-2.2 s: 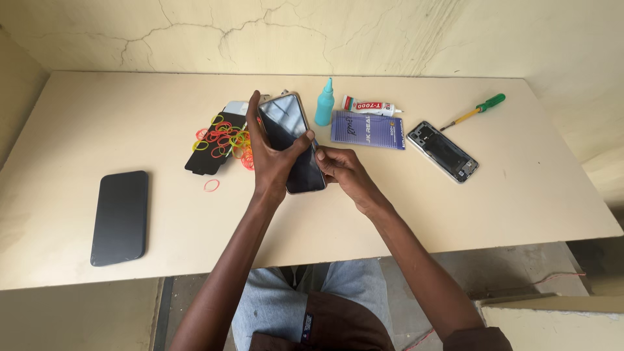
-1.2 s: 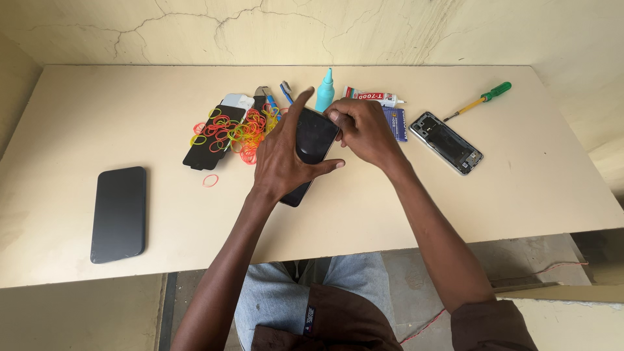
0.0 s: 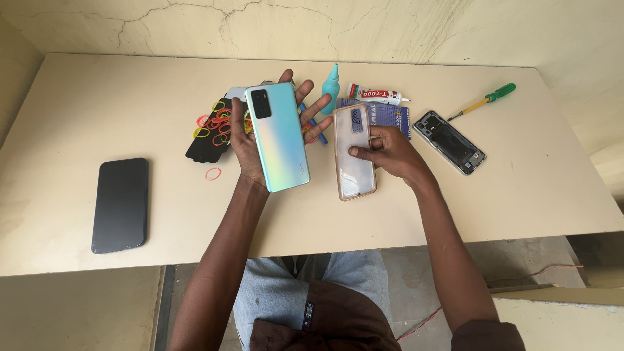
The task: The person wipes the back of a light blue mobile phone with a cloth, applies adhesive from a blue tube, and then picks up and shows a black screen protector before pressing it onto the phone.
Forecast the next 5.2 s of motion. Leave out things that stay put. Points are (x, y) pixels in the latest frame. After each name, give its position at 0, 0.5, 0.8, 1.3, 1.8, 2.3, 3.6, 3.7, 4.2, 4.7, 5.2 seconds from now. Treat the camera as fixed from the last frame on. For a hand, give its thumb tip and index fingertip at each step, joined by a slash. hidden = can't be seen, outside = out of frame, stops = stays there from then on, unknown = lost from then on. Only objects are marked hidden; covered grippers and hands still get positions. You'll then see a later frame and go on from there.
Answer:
light blue smartphone: (278, 137) (305, 132) (318, 135) (331, 120) (261, 121) (260, 119) (238, 102) (225, 100) (220, 96) (241, 105) (272, 114)
clear phone case: (354, 152) (377, 163) stops
black-handled pry knife: (264, 91) (264, 91) (264, 91) hidden hidden hidden hidden hidden (259, 104) (297, 104) (332, 100)
left hand: (234, 102)/(289, 74) (288, 106)/(287, 83) (266, 90)/(296, 85) (257, 91)/(280, 86) (246, 72)/(264, 92) (255, 99)/(269, 91) (225, 98)/(228, 77) (212, 93)/(228, 73) (222, 88)/(210, 74) (263, 99)/(248, 79) (286, 106)/(279, 90)
right hand: (350, 154)/(352, 145) (334, 142)/(328, 125) (328, 148)/(320, 122) (332, 126)/(303, 117) (316, 142)/(312, 132) (334, 156)/(334, 141) (273, 116)/(270, 109) (275, 118)/(270, 110) (264, 112)/(274, 107) (300, 107)/(299, 98) (315, 109)/(309, 100)

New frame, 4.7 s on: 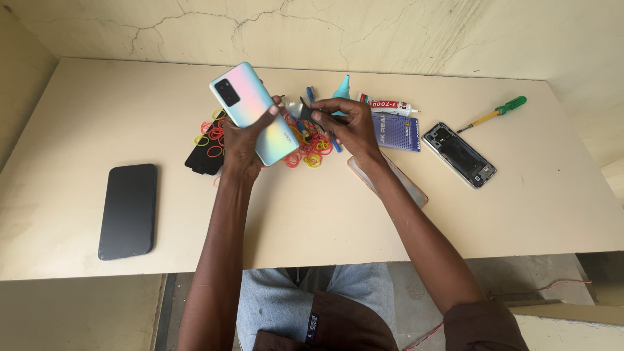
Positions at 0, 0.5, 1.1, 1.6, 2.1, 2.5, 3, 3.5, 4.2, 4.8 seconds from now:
light blue smartphone: (254, 114) (286, 124) (284, 123) (283, 123) (283, 122) (282, 123) (284, 124) stops
black-handled pry knife: (312, 115) (347, 113) (356, 123) (352, 128) (350, 128) (347, 134) (353, 132) (356, 126) stops
left hand: (277, 109)/(263, 89) (300, 116)/(293, 100) (293, 115)/(286, 99) (297, 115)/(289, 99) (297, 114)/(289, 99) (301, 115)/(290, 96) (298, 114)/(292, 98) (298, 115)/(295, 100) (298, 115)/(296, 104) (299, 116)/(298, 110)
right hand: (314, 117)/(312, 108) (328, 120)/(322, 110) (326, 127)/(332, 111) (323, 130)/(329, 116) (322, 130)/(327, 117) (320, 129)/(323, 119) (321, 129)/(322, 120) (324, 132)/(323, 123) (325, 135)/(325, 125) (325, 138)/(323, 127)

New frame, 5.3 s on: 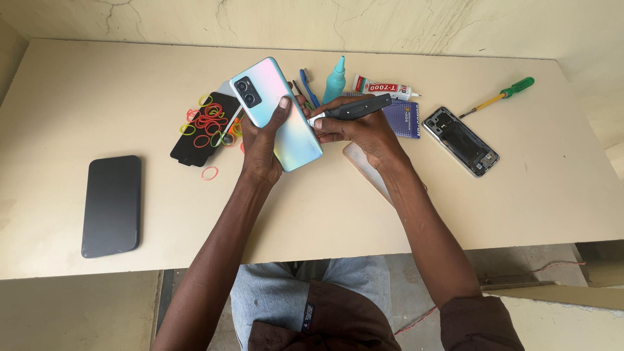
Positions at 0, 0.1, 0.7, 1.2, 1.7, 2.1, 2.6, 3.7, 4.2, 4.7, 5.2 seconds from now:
light blue smartphone: (276, 114) (276, 115) (280, 113) (270, 108) (262, 105) (262, 105) (260, 103) (269, 113) (262, 99) (300, 129) (305, 145)
black-handled pry knife: (352, 109) (352, 110) (353, 108) (362, 102) (354, 118) (354, 121) (340, 139) (348, 121) (363, 112) (366, 84) (390, 79)
left hand: (288, 101)/(289, 96) (288, 101)/(291, 97) (292, 102)/(292, 87) (280, 95)/(278, 81) (282, 97)/(262, 75) (283, 99)/(263, 75) (280, 96)/(266, 74) (281, 116)/(277, 87) (253, 89)/(263, 71) (242, 74)/(325, 93) (317, 127)/(319, 86)
right hand: (317, 125)/(317, 113) (318, 126)/(317, 114) (322, 124)/(320, 112) (327, 111)/(331, 101) (319, 125)/(320, 116) (318, 125)/(321, 117) (314, 125)/(315, 120) (317, 137)/(325, 118) (335, 110)/(330, 105) (339, 97)/(337, 96) (393, 64)/(358, 48)

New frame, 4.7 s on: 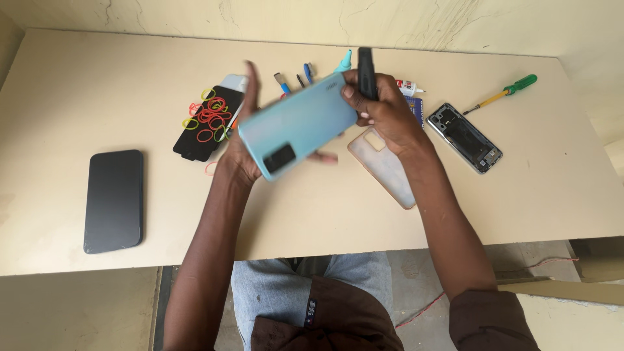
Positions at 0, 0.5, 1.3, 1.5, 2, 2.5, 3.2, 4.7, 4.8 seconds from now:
light blue smartphone: (300, 125) (305, 141) (303, 135) (304, 136) (304, 140) (305, 148) (304, 150) (300, 144) (300, 144)
black-handled pry knife: (367, 80) (391, 74) (365, 100) (364, 102) (358, 106) (354, 102) (342, 101) (328, 85) (327, 85)
teal squeeze bottle: (343, 66) (343, 66) (343, 66) (343, 66) (343, 66) (343, 66) (343, 66) (319, 105) (319, 104)
left hand: (242, 69)/(325, 89) (318, 123)/(320, 81) (307, 102)/(307, 74) (309, 102)/(309, 76) (314, 104)/(313, 82) (296, 100)/(310, 90) (290, 110)/(301, 99) (277, 108)/(286, 99) (277, 109)/(287, 98)
right hand: (340, 92)/(337, 92) (394, 59)/(359, 42) (329, 99)/(335, 83) (330, 99)/(334, 83) (323, 100)/(325, 90) (323, 97)/(322, 96) (354, 130)/(354, 83) (332, 114)/(315, 93) (331, 114)/(314, 93)

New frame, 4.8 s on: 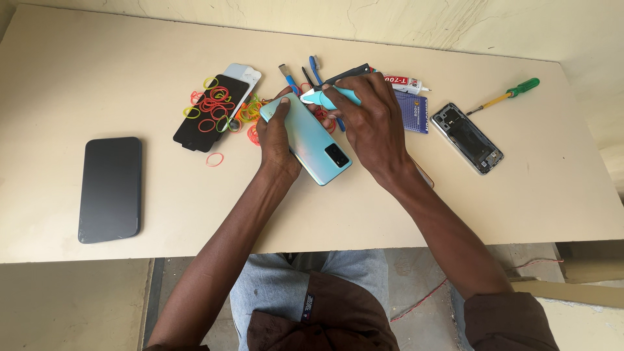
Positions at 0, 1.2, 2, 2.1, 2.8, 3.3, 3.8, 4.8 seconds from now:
black-handled pry knife: (337, 79) (341, 78) (339, 79) (335, 75) (340, 76) (363, 102) (370, 106) (376, 98)
teal squeeze bottle: (337, 97) (341, 93) (381, 56) (408, 54) (361, 77) stops
left hand: (286, 101)/(295, 91) (289, 95)/(295, 81) (288, 92)/(293, 79) (284, 91)/(287, 77) (287, 88)/(292, 76) (305, 91)/(316, 81) (307, 88)/(319, 79) (312, 93)/(323, 82)
right hand: (341, 108)/(327, 86) (341, 102)/(329, 82) (372, 66)/(382, 43) (393, 61)/(401, 46) (364, 94)/(396, 61) (333, 96)/(334, 89) (336, 103)/(338, 97) (344, 106)/(341, 96)

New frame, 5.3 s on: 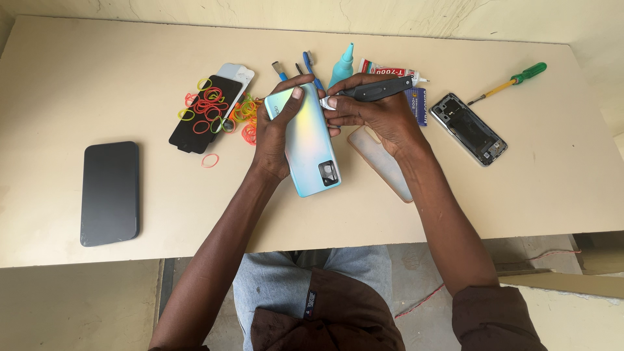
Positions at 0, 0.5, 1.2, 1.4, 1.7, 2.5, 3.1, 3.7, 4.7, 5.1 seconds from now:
light blue smartphone: (304, 139) (304, 139) (300, 135) (295, 134) (298, 138) (291, 131) (294, 131) (297, 131) (295, 120) (295, 120)
black-handled pry knife: (368, 92) (365, 93) (351, 89) (344, 86) (349, 84) (330, 69) (326, 64) (329, 62) (321, 42) (324, 43)
teal squeeze bottle: (342, 69) (342, 69) (342, 69) (342, 69) (342, 69) (342, 69) (339, 88) (326, 89) (351, 87) (335, 84)
left hand: (299, 89)/(313, 78) (301, 88)/(311, 78) (284, 87)/(302, 76) (281, 88)/(296, 78) (286, 90)/(302, 83) (275, 86)/(286, 74) (272, 89)/(282, 77) (273, 88)/(284, 75) (263, 74)/(275, 60) (265, 76)/(274, 61)
right hand: (333, 102)/(332, 91) (332, 101)/(329, 93) (328, 99)/(325, 77) (333, 98)/(328, 76) (335, 92)/(330, 86) (357, 90)/(378, 61) (341, 99)/(343, 67) (340, 95)/(319, 77) (340, 97)/(353, 68) (324, 97)/(341, 60)

